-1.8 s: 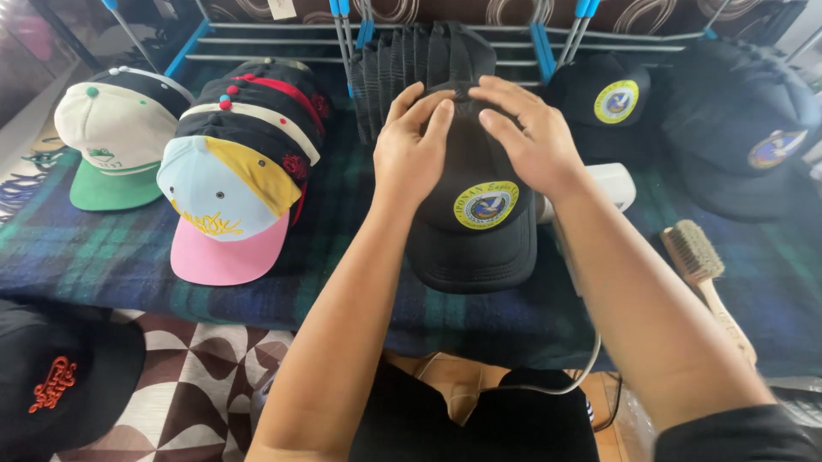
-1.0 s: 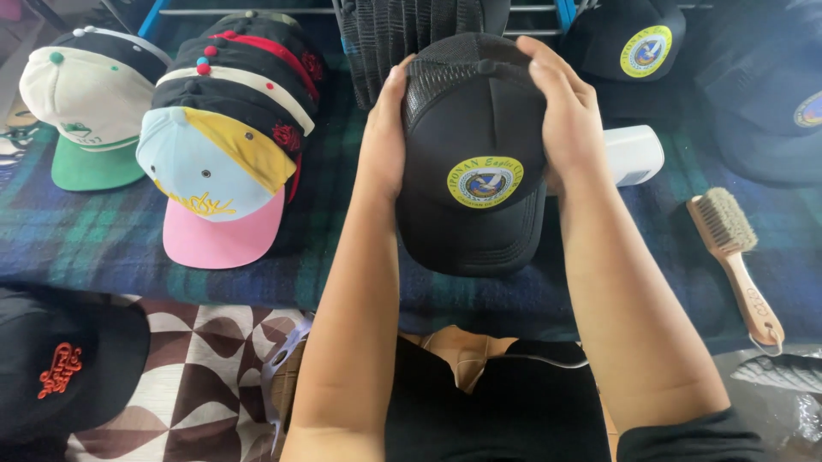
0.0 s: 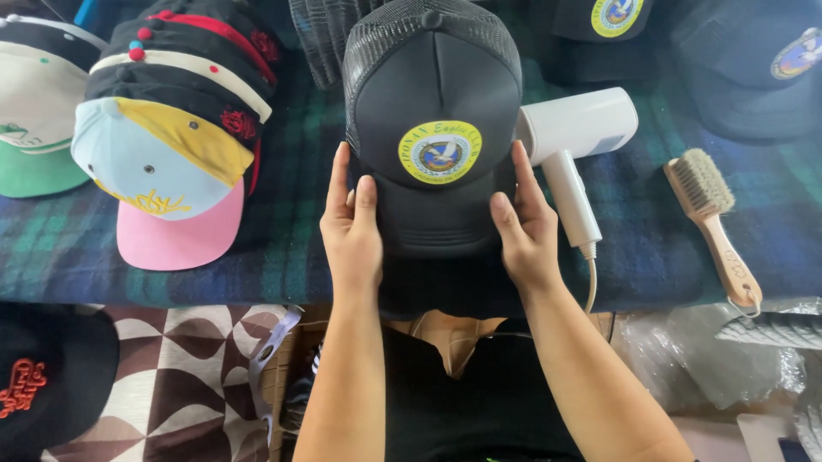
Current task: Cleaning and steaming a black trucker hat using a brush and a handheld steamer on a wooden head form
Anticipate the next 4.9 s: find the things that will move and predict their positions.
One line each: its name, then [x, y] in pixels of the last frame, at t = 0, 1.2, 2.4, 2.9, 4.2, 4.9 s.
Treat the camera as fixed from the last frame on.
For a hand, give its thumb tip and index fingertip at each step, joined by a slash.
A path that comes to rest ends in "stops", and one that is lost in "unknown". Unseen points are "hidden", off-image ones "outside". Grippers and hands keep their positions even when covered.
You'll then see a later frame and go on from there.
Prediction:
wooden bristle brush: [713, 226] [713, 226] [449, 274] [501, 264] [349, 178] [535, 261]
left hand: [359, 190]/[338, 160] [369, 208]/[352, 182] [365, 214]/[377, 205] [368, 214]/[381, 201] [341, 195]/[371, 181] [317, 205]/[383, 195]
right hand: [501, 196]/[521, 148] [546, 209]/[544, 190] [471, 290]/[452, 270] [538, 257]/[506, 252] [367, 199]/[342, 182] [575, 291]/[538, 260]

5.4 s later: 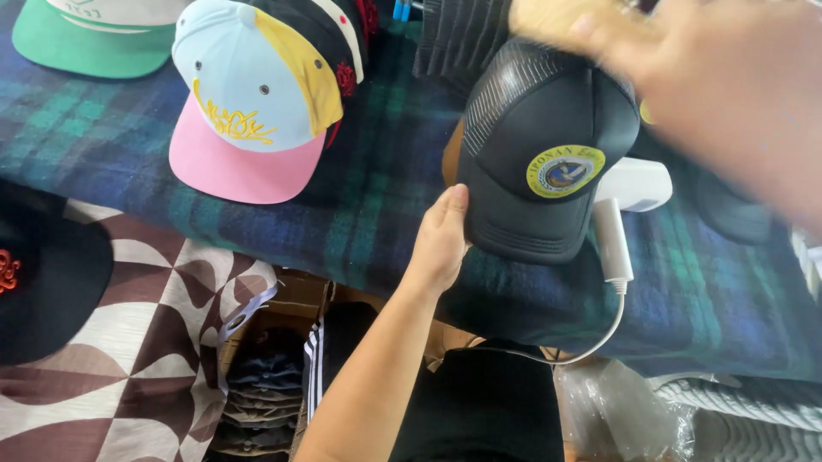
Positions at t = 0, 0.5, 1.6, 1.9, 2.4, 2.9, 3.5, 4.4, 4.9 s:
black trucker hat with yellow round logo: [546, 144] [544, 169] [550, 147] [546, 144] [541, 155] [543, 137] [550, 149] [544, 150] [541, 146]
wooden bristle brush: [591, 28] [477, 108] [709, 240] [631, 174] [588, 127] [576, 160] [696, 31] [629, 195] [620, 213]
left hand: [461, 186]/[484, 187] [475, 199]/[482, 216] [471, 190]/[486, 195] [491, 196]/[464, 174] [483, 195]/[459, 167] [480, 192]/[456, 162] [493, 190]/[468, 158] [487, 192]/[460, 160] [484, 191]/[462, 160]
right hand: [662, 88]/[559, 53] [538, 89]/[524, 115] [714, 246]/[693, 223] [667, 179]/[651, 155] [635, 137]/[602, 117] [639, 156]/[607, 155] [691, 70]/[682, 34] [635, 214]/[623, 201] [607, 256]/[626, 217]

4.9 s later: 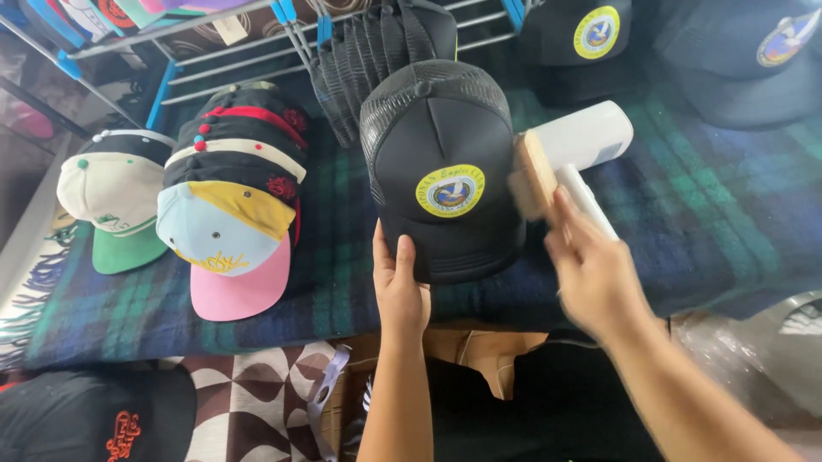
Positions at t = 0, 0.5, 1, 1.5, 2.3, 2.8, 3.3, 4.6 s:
wooden bristle brush: [547, 195] [580, 185] [583, 141] [534, 112] [464, 126] [430, 154] [541, 140] [653, 190]
right hand: [554, 242]/[555, 196] [575, 226]/[576, 187] [569, 190]/[564, 156] [561, 130]/[540, 112] [521, 149]/[482, 137] [460, 148]/[406, 144] [536, 159]/[528, 122] [686, 201]/[687, 193]

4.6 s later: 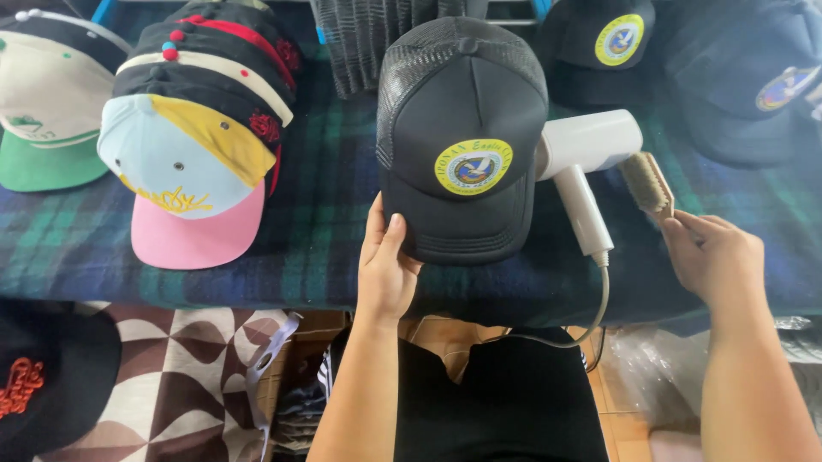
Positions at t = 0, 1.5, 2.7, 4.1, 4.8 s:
wooden bristle brush: [660, 205] [672, 222] stops
white handheld steamer: [586, 146] [655, 194] [540, 36] [477, 255] [349, 263]
left hand: [396, 217]/[393, 188] [398, 218]/[398, 188] [396, 222]/[397, 193] [398, 242]/[387, 203] [403, 281]/[414, 277]
right hand: [671, 223]/[670, 215] [590, 271]/[589, 271] [589, 114]/[590, 43] [464, 313]/[461, 320] [519, 214]/[497, 213]

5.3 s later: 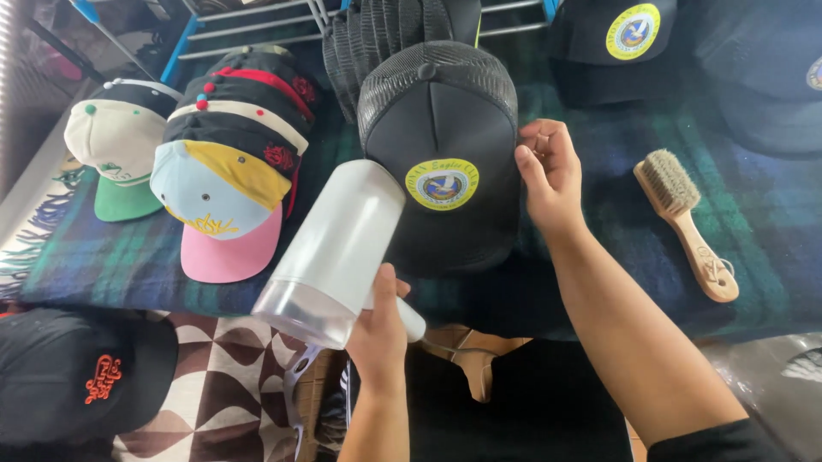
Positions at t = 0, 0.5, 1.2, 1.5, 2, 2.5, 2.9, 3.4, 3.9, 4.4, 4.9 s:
black trucker hat with yellow round logo: [442, 157] [445, 160] [445, 164] [442, 164] [439, 168] [439, 174] [441, 179] [445, 177] [438, 168] [435, 177] [437, 178]
white handheld steamer: [334, 254] [322, 247] [321, 135] [322, 39] [446, 31] [566, 23] [627, 26] [598, 58] outside [378, 8] [296, 109]
left hand: [390, 274]/[407, 293] [376, 267]/[391, 292] [360, 192]/[340, 169] [343, 98]/[282, 70] [437, 43]/outside [533, 46]/outside [578, 83]/[552, 16] [556, 83]/[564, 25] outside outside/[315, 33] [288, 116]/[283, 163]
right hand: [521, 149]/[523, 142] [521, 150]/[522, 139] [516, 154]/[519, 141] [516, 155]/[519, 142] [516, 154]/[521, 141] [503, 194]/[514, 211] [500, 196]/[502, 210] [500, 194]/[513, 221] [502, 194]/[518, 218] [503, 201]/[526, 219] [505, 200]/[528, 219]

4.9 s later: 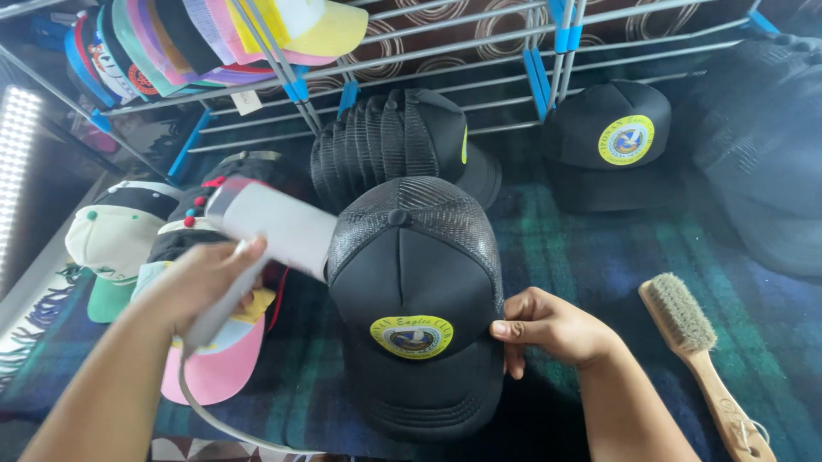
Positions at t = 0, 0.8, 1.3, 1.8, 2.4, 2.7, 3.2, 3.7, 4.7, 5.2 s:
black trucker hat with yellow round logo: [416, 305] [426, 305] [429, 303] [429, 291] [419, 302] [416, 307] [412, 308] [412, 310] [408, 301] [408, 301]
white handheld steamer: [274, 228] [278, 329] [244, 254] [235, 265] [258, 374] [269, 398] [329, 447] [476, 454] outside [596, 264]
left hand: [264, 238]/[258, 282] [276, 349]/[290, 374] [243, 291]/[253, 317] [245, 306]/[249, 326] [274, 415]/[251, 437] [296, 444]/[259, 442] outside outside/[417, 453] outside [338, 376]/[333, 347]
right hand: [492, 330]/[518, 351] [507, 317]/[511, 337] [506, 317]/[508, 334] [509, 313]/[517, 330] [502, 316]/[503, 331] [496, 319]/[499, 338] [498, 320]/[495, 336] [494, 316]/[529, 333] outside/[562, 418] [582, 324]/[596, 321]

